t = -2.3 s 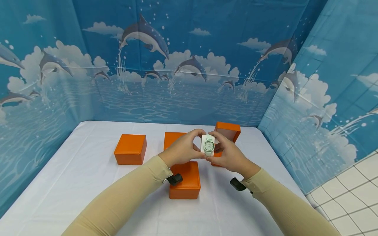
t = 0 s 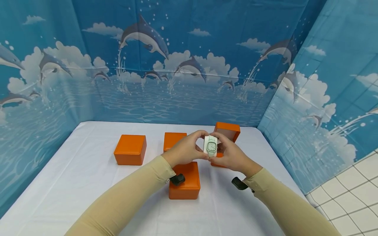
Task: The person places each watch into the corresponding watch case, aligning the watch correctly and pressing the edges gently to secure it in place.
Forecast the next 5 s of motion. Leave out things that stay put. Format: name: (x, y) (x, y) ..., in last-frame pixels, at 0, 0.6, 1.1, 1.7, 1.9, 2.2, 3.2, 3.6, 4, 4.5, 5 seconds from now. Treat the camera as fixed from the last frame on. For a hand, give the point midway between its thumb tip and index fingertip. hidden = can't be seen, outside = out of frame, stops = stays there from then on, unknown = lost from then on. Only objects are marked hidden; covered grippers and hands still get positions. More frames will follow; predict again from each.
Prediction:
pale green wristwatch: (212, 147) (216, 145) (223, 146) (227, 148) (228, 150) (227, 150) (225, 152) stops
white watch cushion: (210, 146) (214, 145) (221, 145) (226, 148) (226, 150) (225, 151) stops
left hand: (216, 146) (219, 146) (225, 144) (230, 149) (230, 152) (229, 153) stops
right hand: (214, 146) (221, 144) (229, 145) (234, 148) (233, 150) (232, 151) stops

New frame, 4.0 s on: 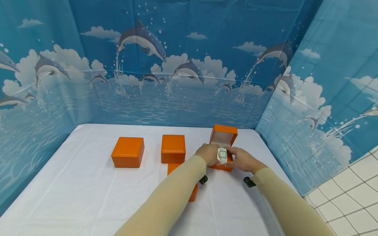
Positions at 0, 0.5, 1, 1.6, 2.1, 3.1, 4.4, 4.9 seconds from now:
left hand: (225, 158) (225, 158) (226, 157) (227, 157) (227, 156) (224, 158) (223, 157) (218, 152)
right hand: (229, 157) (229, 157) (230, 156) (229, 157) (230, 156) (231, 157) (230, 157) (235, 151)

